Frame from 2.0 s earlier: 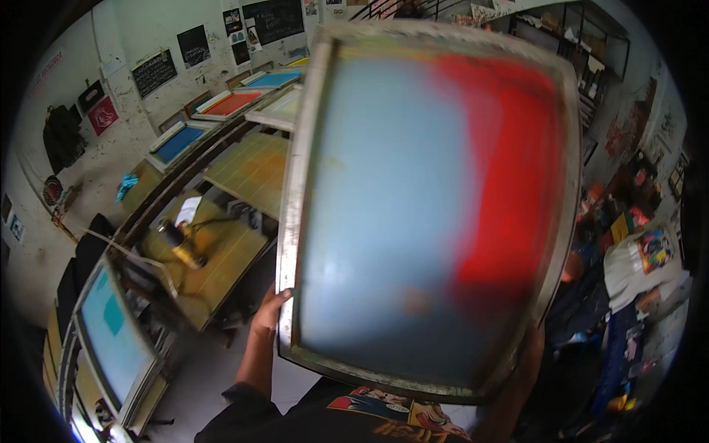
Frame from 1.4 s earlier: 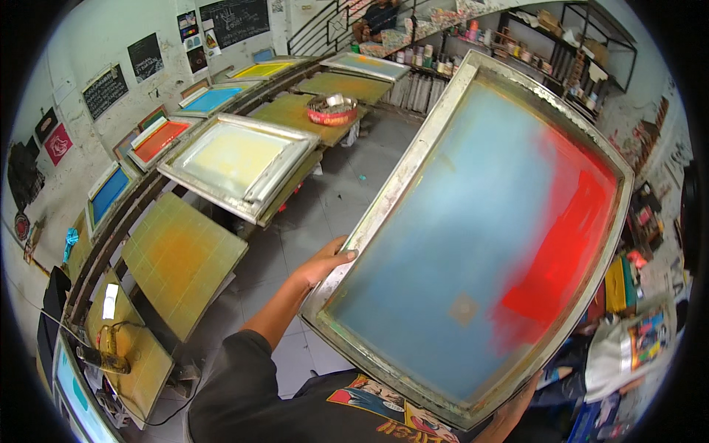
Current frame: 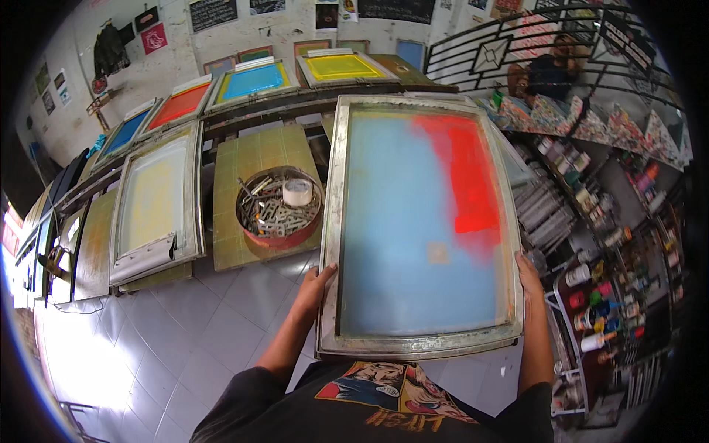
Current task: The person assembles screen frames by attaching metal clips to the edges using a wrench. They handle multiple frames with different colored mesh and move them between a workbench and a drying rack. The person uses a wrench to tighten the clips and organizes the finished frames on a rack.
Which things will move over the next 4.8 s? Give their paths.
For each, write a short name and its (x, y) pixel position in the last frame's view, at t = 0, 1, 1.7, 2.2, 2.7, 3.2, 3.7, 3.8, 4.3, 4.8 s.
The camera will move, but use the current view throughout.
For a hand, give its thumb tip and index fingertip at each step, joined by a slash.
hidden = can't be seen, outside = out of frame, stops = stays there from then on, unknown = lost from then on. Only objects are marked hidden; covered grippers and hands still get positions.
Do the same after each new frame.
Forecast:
screen frame with blue mesh and red patch: (423, 221) (399, 173) (392, 169) (378, 159) stops
left hand: (335, 265)/(339, 268) (343, 216)/(348, 227) (343, 207)/(340, 218) (344, 336)/(330, 341) outside outside outside outside (109, 431)/(113, 434) (110, 418)/(116, 423)
right hand: (518, 252)/(507, 254) (458, 177)/(452, 184) (457, 169)/(449, 177) (417, 181)/(410, 165) (281, 357)/(278, 354) (186, 355)/(193, 357) (96, 394)/(102, 399) (93, 389)/(99, 395) (55, 336)/(59, 339) (44, 286)/(53, 285)

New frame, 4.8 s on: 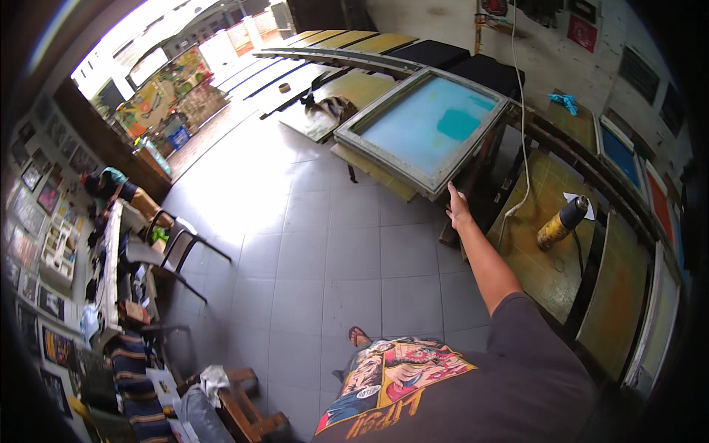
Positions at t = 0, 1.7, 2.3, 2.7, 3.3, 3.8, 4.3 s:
screen frame with blue mesh and teal patch: (427, 122) (417, 130) (561, 202) (574, 417) hidden hidden hidden
left hand: (338, 396)/(334, 400) (314, 146)/(323, 153) (360, 195)/(377, 201) (480, 309)/(485, 319) (570, 440)/outside unknown
right hand: (451, 183)/(453, 193) (405, 196)/(414, 198) (429, 429)/(457, 423) outside unknown

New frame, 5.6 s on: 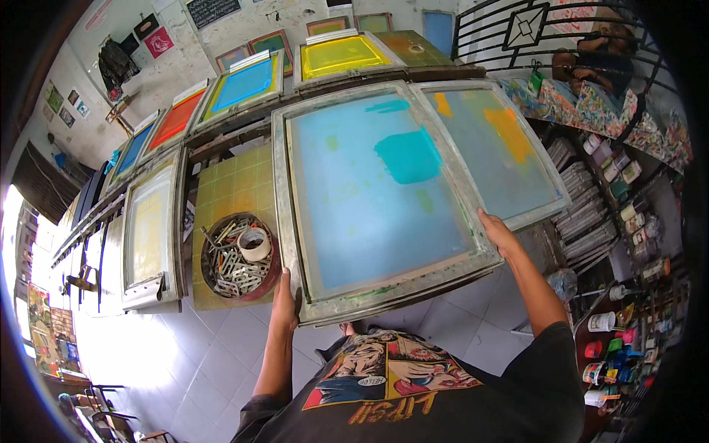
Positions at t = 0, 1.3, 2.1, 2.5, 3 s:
screen frame with blue mesh and teal patch: (374, 190) (386, 202) (386, 196) (383, 197) (378, 195)
left hand: (284, 270)/(294, 267) (297, 272)/(298, 272) (292, 251)/(305, 246) unknown
right hand: (480, 209)/(478, 216) (482, 208)/(483, 215) (502, 216)/(488, 226) (492, 233)/(475, 239) (509, 240)/(505, 238)

